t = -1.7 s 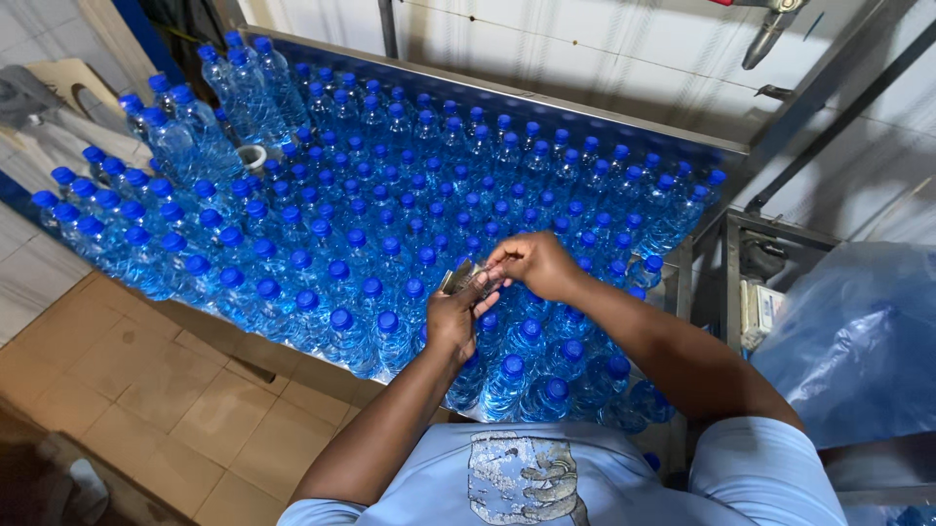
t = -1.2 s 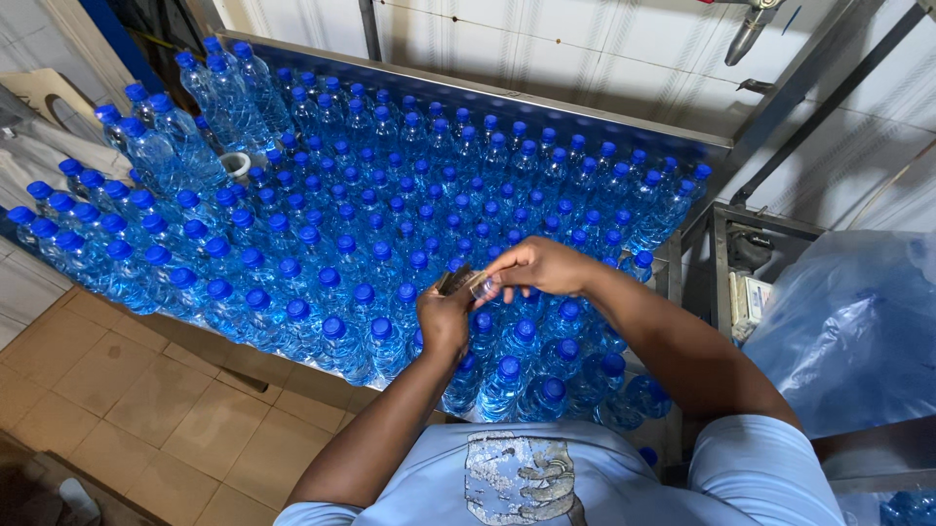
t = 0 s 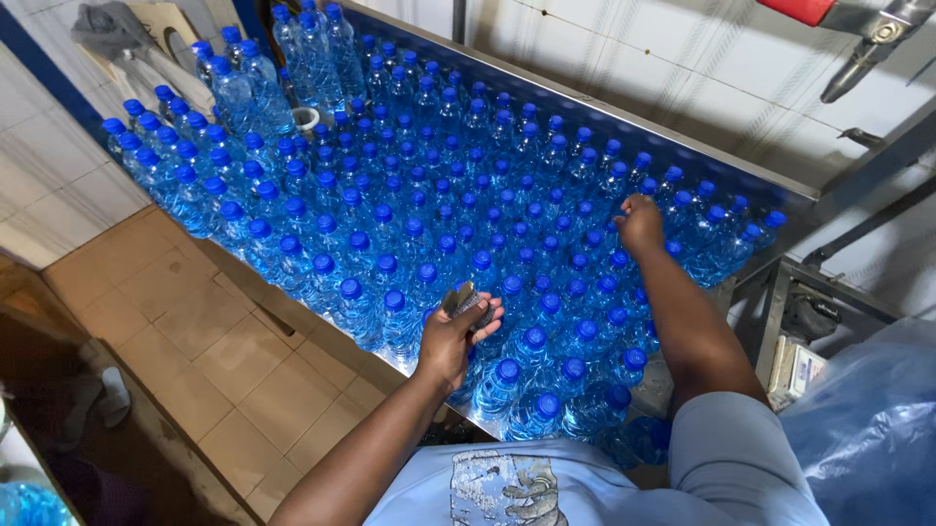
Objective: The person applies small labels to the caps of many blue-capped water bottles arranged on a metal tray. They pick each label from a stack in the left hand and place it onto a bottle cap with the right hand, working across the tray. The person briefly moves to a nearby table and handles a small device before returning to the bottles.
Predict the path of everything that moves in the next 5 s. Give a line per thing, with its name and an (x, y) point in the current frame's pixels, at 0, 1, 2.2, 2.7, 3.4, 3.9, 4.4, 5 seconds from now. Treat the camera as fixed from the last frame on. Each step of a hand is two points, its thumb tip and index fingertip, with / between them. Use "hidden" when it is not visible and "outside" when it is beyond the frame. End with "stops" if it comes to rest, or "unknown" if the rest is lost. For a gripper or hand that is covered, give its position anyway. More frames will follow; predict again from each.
stack of clear plastic cap labels: (461, 301) (479, 294) (491, 305) (491, 292) (477, 295) (466, 288) (486, 284) (494, 286)
clear plastic cap label: hidden hidden (558, 314) (618, 278) (597, 272) hidden hidden hidden
left hand: (487, 308)/(489, 302) (505, 302)/(499, 294) (512, 326)/(515, 317) (506, 300)/(513, 292) (495, 304)/(502, 296) (489, 295)/(487, 291) (515, 294)/(509, 291) (524, 299)/(517, 291)
right hand: (612, 219)/(618, 211) (554, 258)/(564, 232) (582, 327)/(563, 308) (604, 277)/(597, 276) (581, 291)/(583, 276) (574, 270)/(587, 249) (525, 299)/(524, 288) (530, 311)/(532, 303)

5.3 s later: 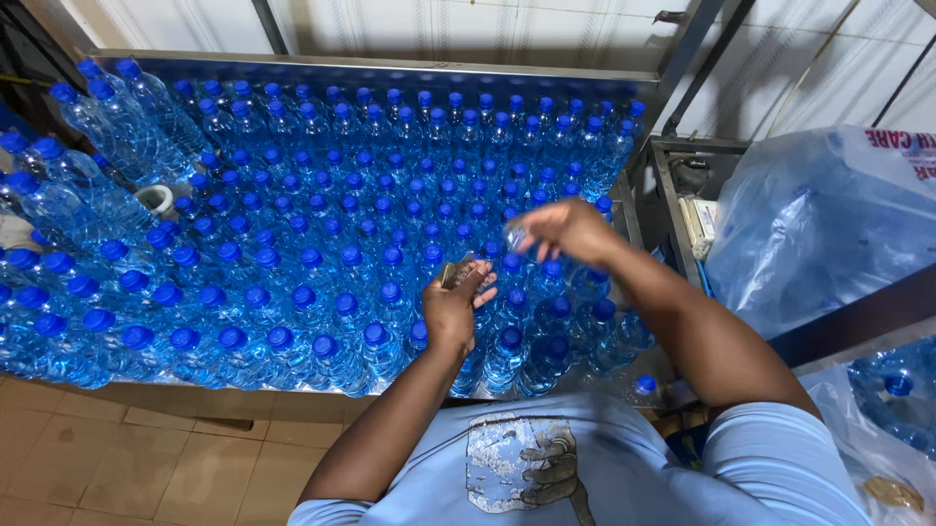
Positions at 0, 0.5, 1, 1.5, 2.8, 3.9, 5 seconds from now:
clear plastic cap label: (515, 235) (546, 188) hidden hidden hidden hidden hidden
clear plastic cap label: hidden hidden hidden hidden (468, 260) (551, 160) hidden
left hand: (485, 273)/(480, 270) (470, 277)/(472, 272) (474, 276)/(476, 271) (458, 273)/(462, 268) (465, 273)/(463, 270) (469, 281)/(461, 267) (487, 271)/(481, 268)
right hand: (535, 231)/(518, 226) (540, 185)/(532, 191) (523, 198)/(521, 181) (542, 205)/(522, 182) (482, 262)/(478, 255) (535, 163)/(537, 153) (486, 273)/(484, 262)

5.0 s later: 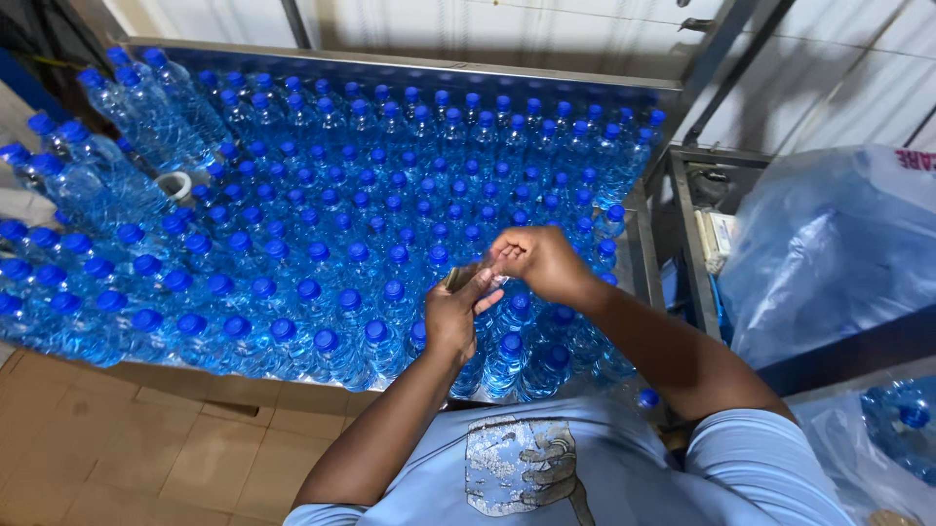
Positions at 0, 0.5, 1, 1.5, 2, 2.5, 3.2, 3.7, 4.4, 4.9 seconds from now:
stack of clear plastic cap labels: (464, 276) (489, 288) (492, 283) (483, 280) (483, 280) (481, 282) (482, 286) (493, 282) (505, 282) (504, 281)
clear plastic cap label: (494, 272) (513, 300) (586, 236) (574, 241) (578, 242) hidden hidden hidden hidden hidden
clear plastic cap label: hidden hidden hidden hidden hidden hidden hidden hidden (531, 275) (607, 232)
left hand: (492, 275)/(486, 272) (516, 295)/(517, 284) (516, 286)/(516, 278) (507, 282)/(510, 274) (506, 284)/(508, 276) (504, 287)/(507, 278) (503, 293)/(506, 281) (514, 283)/(518, 278) (524, 283)/(530, 281) (526, 291)/(530, 280)
right hand: (492, 277)/(490, 265) (527, 309)/(517, 304) (576, 245)/(569, 244) (563, 249)/(559, 246) (573, 243)/(566, 240) (557, 266)/(561, 243) (568, 275)/(556, 251) (515, 302)/(516, 271) (537, 280)/(539, 272) (596, 236)/(589, 231)

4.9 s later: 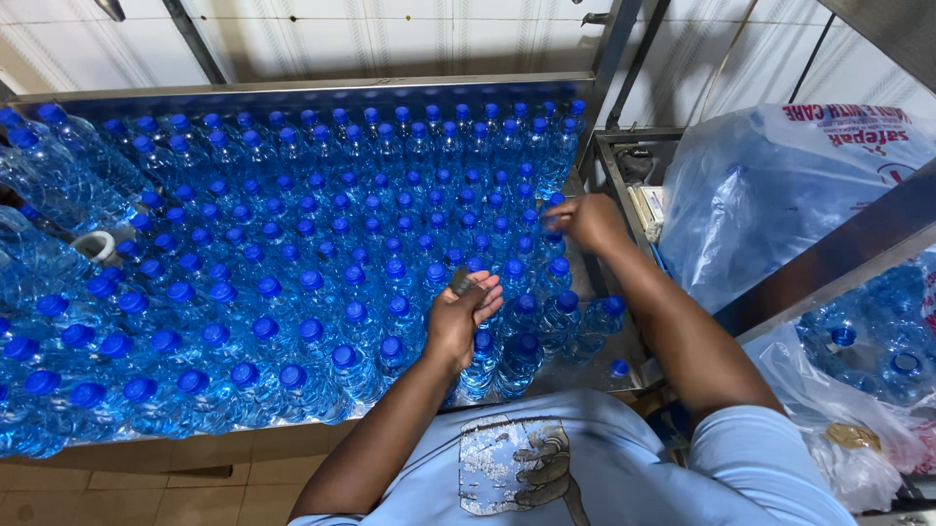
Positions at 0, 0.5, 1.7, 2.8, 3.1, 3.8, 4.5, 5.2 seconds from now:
stack of clear plastic cap labels: (464, 285) (462, 283) (447, 282) (448, 291) stops
clear plastic cap label: hidden hidden hidden (477, 294) (522, 197) (529, 201) (530, 204) hidden
left hand: (486, 290)/(489, 279) (479, 290)/(485, 277) (466, 279)/(467, 272) (476, 291)/(476, 287) (470, 290)/(474, 283) (464, 295)/(470, 286) stops
right hand: (542, 225)/(534, 223) (548, 230)/(541, 229) (500, 249)/(494, 228) (491, 306)/(483, 304) (519, 207)/(508, 200) (524, 213)/(520, 205) (526, 207)/(528, 210) (519, 229)/(511, 212)

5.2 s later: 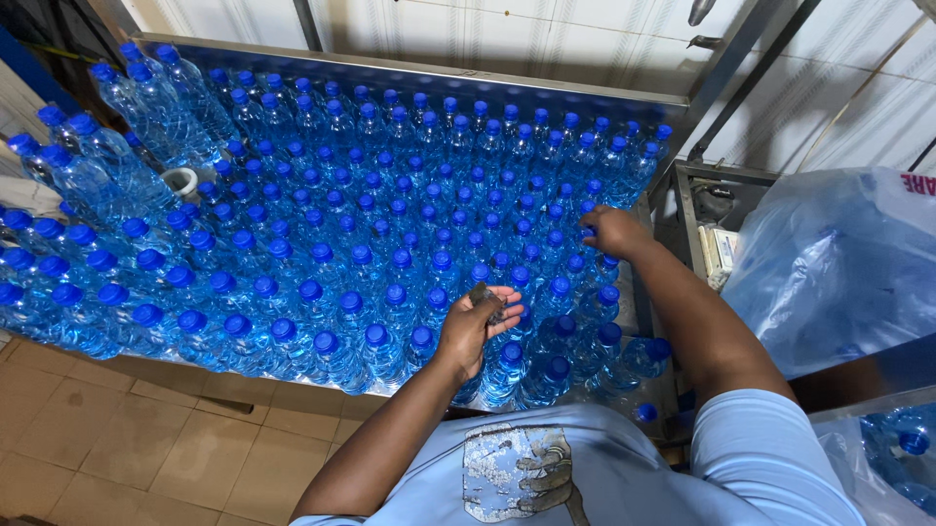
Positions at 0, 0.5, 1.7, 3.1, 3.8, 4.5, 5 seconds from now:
stack of clear plastic cap labels: (484, 300) (480, 299) (480, 297) (518, 311) (502, 301) (489, 292) (478, 288)
clear plastic cap label: hidden hidden hidden (543, 312) (582, 254) (625, 215) hidden
left hand: (504, 303)/(511, 298) (498, 302)/(507, 296) (498, 298)/(507, 294) (544, 326)/(548, 319) (528, 313)/(529, 296) (493, 304)/(502, 280) (484, 294)/(493, 278)
right hand: (575, 248)/(571, 228) (589, 257)/(583, 231) (569, 233)/(578, 235) (544, 327)/(558, 296) (598, 253)/(587, 250) (622, 205)/(618, 205) (634, 237)/(615, 207)

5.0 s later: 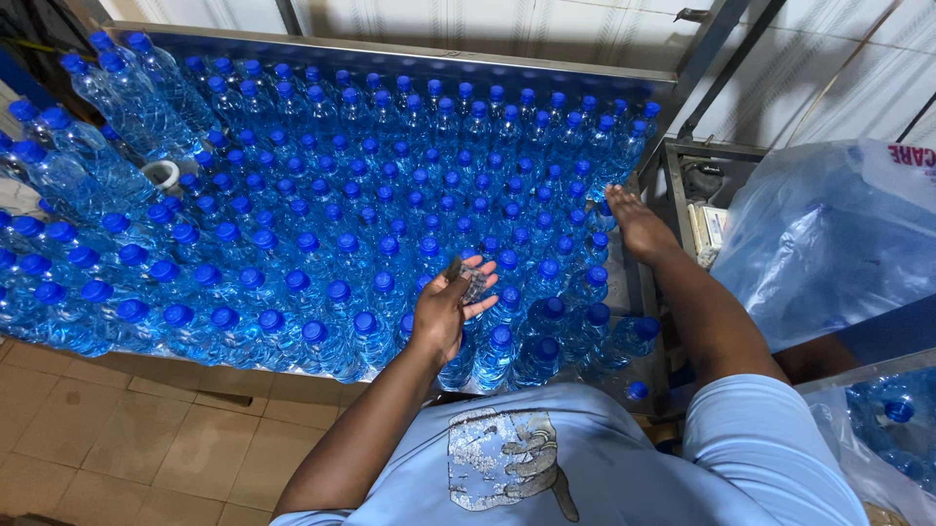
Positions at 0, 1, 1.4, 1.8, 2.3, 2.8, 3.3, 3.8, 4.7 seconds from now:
stack of clear plastic cap labels: (464, 276) (444, 274) (431, 280) (448, 292) (450, 291) (439, 281) (429, 278) (427, 284) (429, 302)
clear plastic cap label: hidden (469, 257) (470, 269) (584, 177) (581, 175) hidden hidden hidden hidden
clear plastic cap label: hidden hidden hidden hidden hidden hidden (450, 270) (456, 284) (587, 161)
left hand: (470, 282)/(478, 265) (470, 270)/(466, 266) (455, 274)/(451, 271) (474, 293)/(467, 283) (472, 288)/(470, 286) (444, 285)/(449, 277) (452, 279)/(446, 278) (446, 287)/(440, 288) (448, 293)/(442, 295)
right hand: (621, 220)/(601, 190) (480, 260)/(476, 253) (487, 261)/(471, 256) (574, 179)/(573, 174) (570, 172)/(580, 169) (553, 189)/(560, 160) (457, 270)/(453, 267) (476, 278)/(455, 277) (580, 163)/(572, 159)

